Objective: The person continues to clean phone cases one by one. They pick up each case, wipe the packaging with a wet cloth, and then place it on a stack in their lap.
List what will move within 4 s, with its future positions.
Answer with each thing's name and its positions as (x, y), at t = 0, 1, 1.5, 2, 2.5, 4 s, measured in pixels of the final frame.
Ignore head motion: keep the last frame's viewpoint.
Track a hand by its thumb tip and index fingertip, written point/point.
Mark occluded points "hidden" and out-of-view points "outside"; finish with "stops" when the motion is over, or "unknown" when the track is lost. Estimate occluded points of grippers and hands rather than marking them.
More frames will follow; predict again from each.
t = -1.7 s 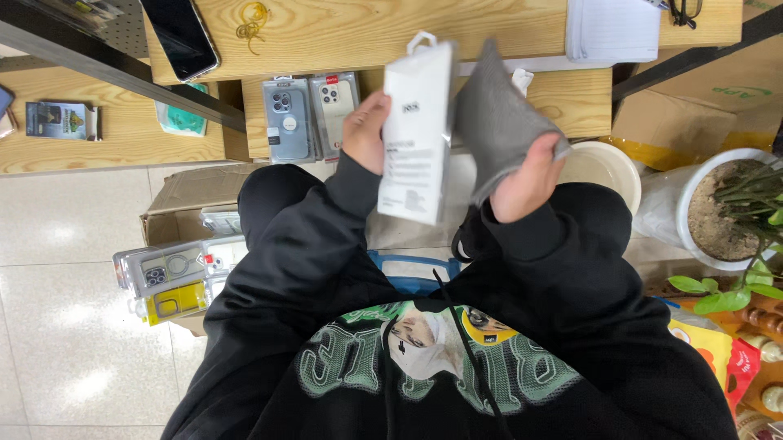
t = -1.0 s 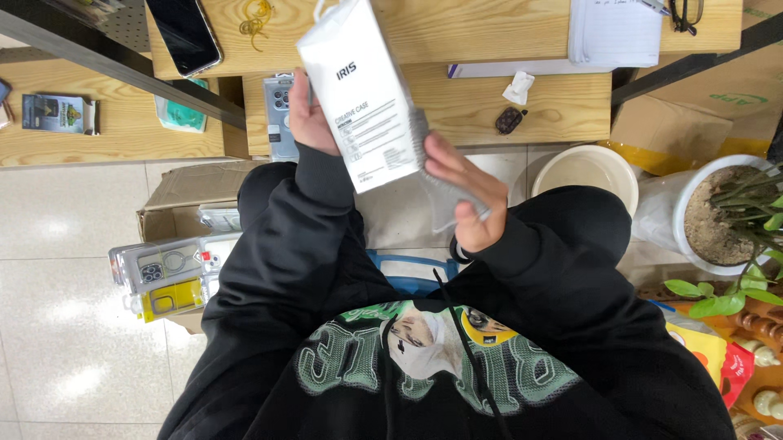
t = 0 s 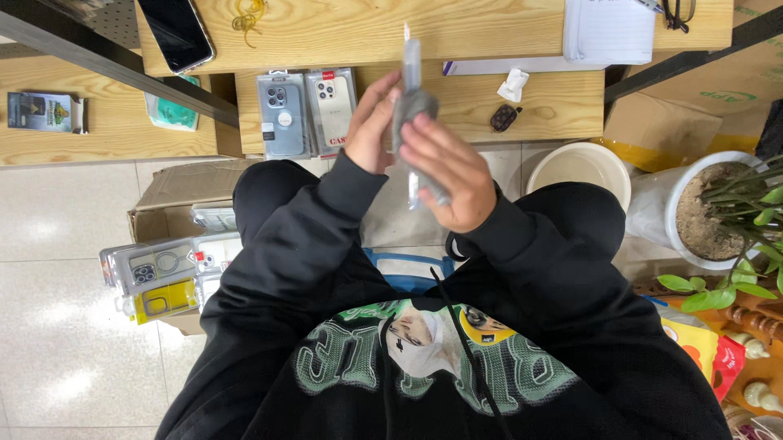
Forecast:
IRIS phone case package with white back: (411, 120) (423, 138) (387, 115) (342, 99) (429, 161) (383, 116)
gray cleaning cloth: (416, 128) (457, 111) (398, 161) (432, 167) (449, 107) (451, 159)
left hand: (401, 104)/(404, 80) (451, 143)/(408, 87) (388, 93)/(375, 78) (303, 59)/(344, 42) (414, 127)/(450, 114) (339, 88)/(407, 84)
right hand: (419, 198)/(404, 152) (480, 159)/(452, 116) (404, 218)/(385, 182) (486, 150)/(477, 135) (459, 172)/(432, 108) (488, 154)/(454, 133)

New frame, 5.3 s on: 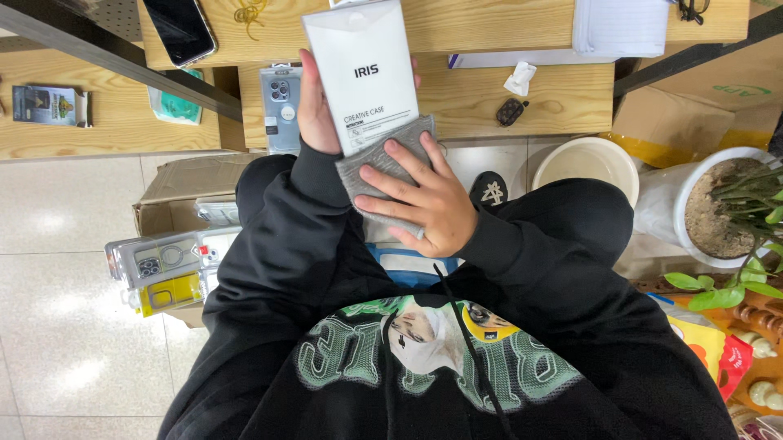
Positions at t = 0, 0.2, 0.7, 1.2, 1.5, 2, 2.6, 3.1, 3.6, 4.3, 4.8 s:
IRIS phone case package with white back: (366, 92) (354, 90) (338, 85) (446, 137) (381, 93) (344, 85) (343, 88) (387, 89) (434, 19) (400, 24) (400, 24)
gray cleaning cloth: (385, 174) (392, 162) (441, 155) (458, 109) (429, 121) (439, 122) (449, 116) (433, 162) (459, 103) (481, 112) (502, 87)
clear Berlia package with cream phone case: (327, 101) (327, 101) (327, 101) (327, 101) (327, 101) (327, 101) (327, 101) (327, 101) (327, 101) (328, 109) (374, 143)
left hand: (300, 60)/(392, 40) (286, 58)/(384, 36) (261, 54)/(361, 24) (409, 141)/(443, 77) (305, 90)/(382, 39) (270, 76)/(332, 49) (263, 77)/(319, 52) (385, 58)/(326, 28) (396, 87)/(376, 111) (379, 135)/(324, 104) (405, 144)/(355, 117)
right hand: (391, 232)/(358, 205) (403, 220)/(372, 196) (483, 149)/(472, 132) (467, 138)/(467, 80) (434, 153)/(421, 117) (447, 188)/(435, 141) (469, 123)/(464, 111) (414, 153)/(422, 131) (474, 50)/(472, 51) (526, 58)/(499, 59) (561, 38)/(566, 82)

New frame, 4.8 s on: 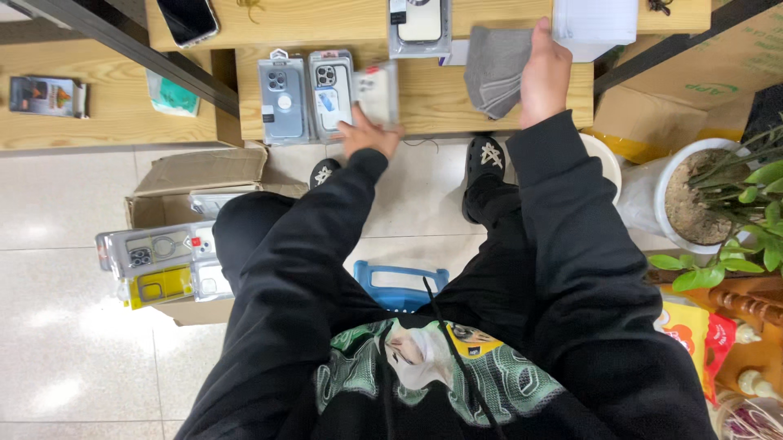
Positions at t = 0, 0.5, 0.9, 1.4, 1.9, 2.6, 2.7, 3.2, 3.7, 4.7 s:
gray cleaning cloth: (495, 71) (480, 103) (492, 108) (449, 131) (411, 26) (375, 141) (367, 154) (453, 86) (430, 36) (385, 163)
clear Berlia package with cream phone case: (377, 98) (482, 41) outside (358, 59) (362, 44) (286, 26) (280, 25) (323, 36) (366, 55) (372, 25)
left hand: (402, 131)/(354, 106) (455, 155)/(398, 64) (390, 57)/(413, 43) (344, 73)/(403, 61) (380, 70)/(437, 46) (299, 31)/(385, 6) (279, 22)/outside (349, 50)/(407, 14) (391, 84)/(417, 38) (308, 35)/(405, 23)
right hand: (550, 23)/(555, 65) (504, 39)/(500, 74) (484, 47)/(480, 68) (471, 96)/(466, 113) (406, 103)/(413, 14) (367, 210)/(348, 165) (372, 214)/(348, 175) (478, 122)/(460, 73) (429, 86)/(429, 11) (377, 228)/(350, 198)

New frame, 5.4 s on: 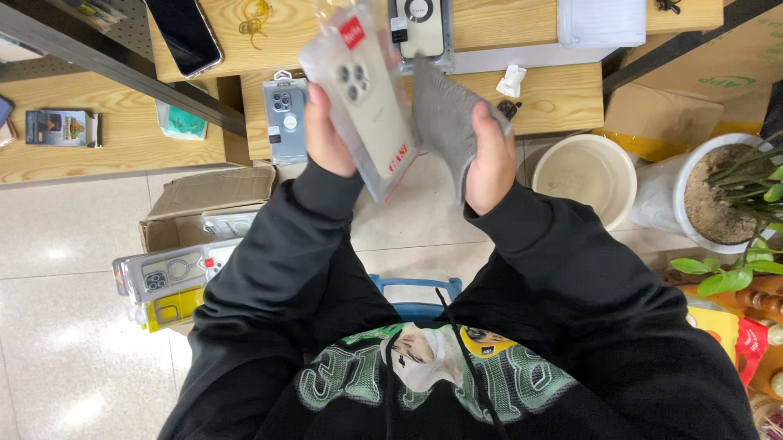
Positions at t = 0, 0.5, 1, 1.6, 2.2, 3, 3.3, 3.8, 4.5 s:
gray cleaning cloth: (448, 122) (436, 103) (422, 135) (466, 81) (417, 172) (460, 147) (444, 172) (451, 169) (439, 121)
clear Berlia package with cream phone case: (363, 104) (424, 136) (350, 97) (417, 138) (346, 101) (406, 129) (361, 101) (351, 97) (334, 95)
left hand: (311, 94)/(369, 36) (416, 163)/(413, 81) (286, 98)/(341, 23) (362, 81)/(407, 76) (279, 59)/(321, 30) (345, 77)/(394, 70) (288, 61)/(336, 45) (250, 70)/(353, 16) (248, 82)/(310, 68)
right hand: (481, 117)/(462, 105) (447, 126)/(443, 48) (415, 132)/(421, 82) (478, 126)/(462, 61) (450, 226)/(409, 187) (471, 171)/(444, 109) (456, 183)/(419, 137) (465, 158)/(428, 123) (430, 225)/(409, 151)

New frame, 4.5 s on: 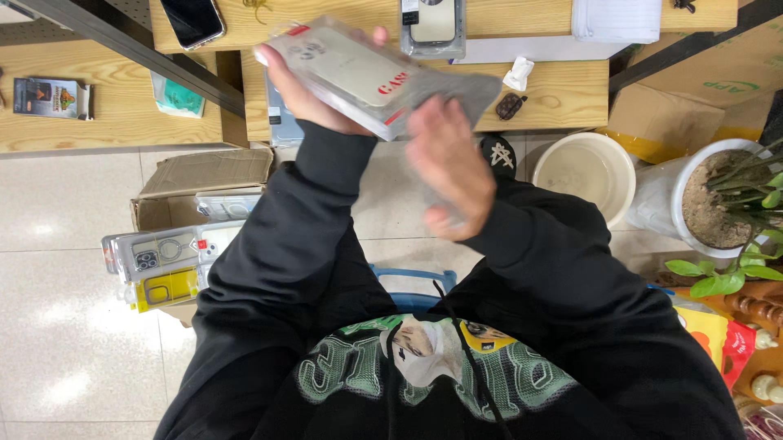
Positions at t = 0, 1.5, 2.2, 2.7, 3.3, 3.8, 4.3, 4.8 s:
gray cleaning cloth: (455, 108) (436, 120) (388, 150) (426, 108) (451, 114) (417, 134) (455, 102) (501, 123)
clear Berlia package with cream phone case: (345, 76) (339, 76) (364, 67) (425, 144) (409, 83) (419, 105) (436, 99) (436, 95)
left hand: (257, 56)/(321, 46) (244, 57)/(297, 47) (381, 52)/(338, 9) (433, 136)/(429, 41) (424, 107)/(385, 21) (403, 106)/(406, 28) (455, 171)/(421, 42) (458, 154)/(419, 39)
right hand: (440, 215)/(422, 137) (443, 128)/(439, 91) (400, 195)/(386, 170) (434, 164)/(424, 129) (469, 160)/(459, 118) (427, 178)/(413, 151) (460, 160)/(454, 117) (554, 116)/(515, 80)

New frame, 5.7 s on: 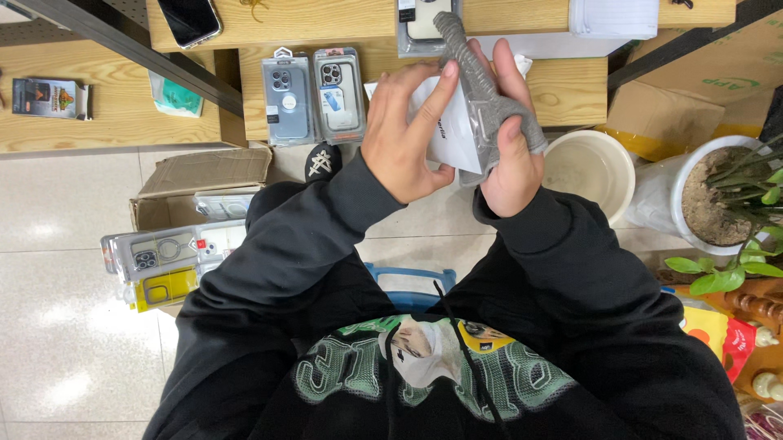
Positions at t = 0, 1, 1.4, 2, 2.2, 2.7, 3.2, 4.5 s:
gray cleaning cloth: (487, 100) (469, 115) (466, 115) (509, 87) (481, 51) (433, 88) (458, 63) (515, 80)
clear Berlia package with cream phone case: (443, 122) (380, 79) (385, 81) (375, 89) (390, 103) (370, 74) (381, 104) (433, 108)
left hand: (447, 168)/(449, 74) (415, 112)/(391, 33) (417, 119)/(400, 39) (412, 137)/(404, 35) (420, 146)/(439, 56) (415, 117)/(376, 14) (427, 137)/(422, 49) (441, 170)/(451, 79)
right hand: (514, 128)/(500, 55) (453, 124)/(459, 79) (457, 121)/(462, 78) (555, 77)/(536, 74) (478, 102)/(471, 52) (429, 144)/(421, 106) (438, 116)/(435, 65) (563, 78)/(510, 52)

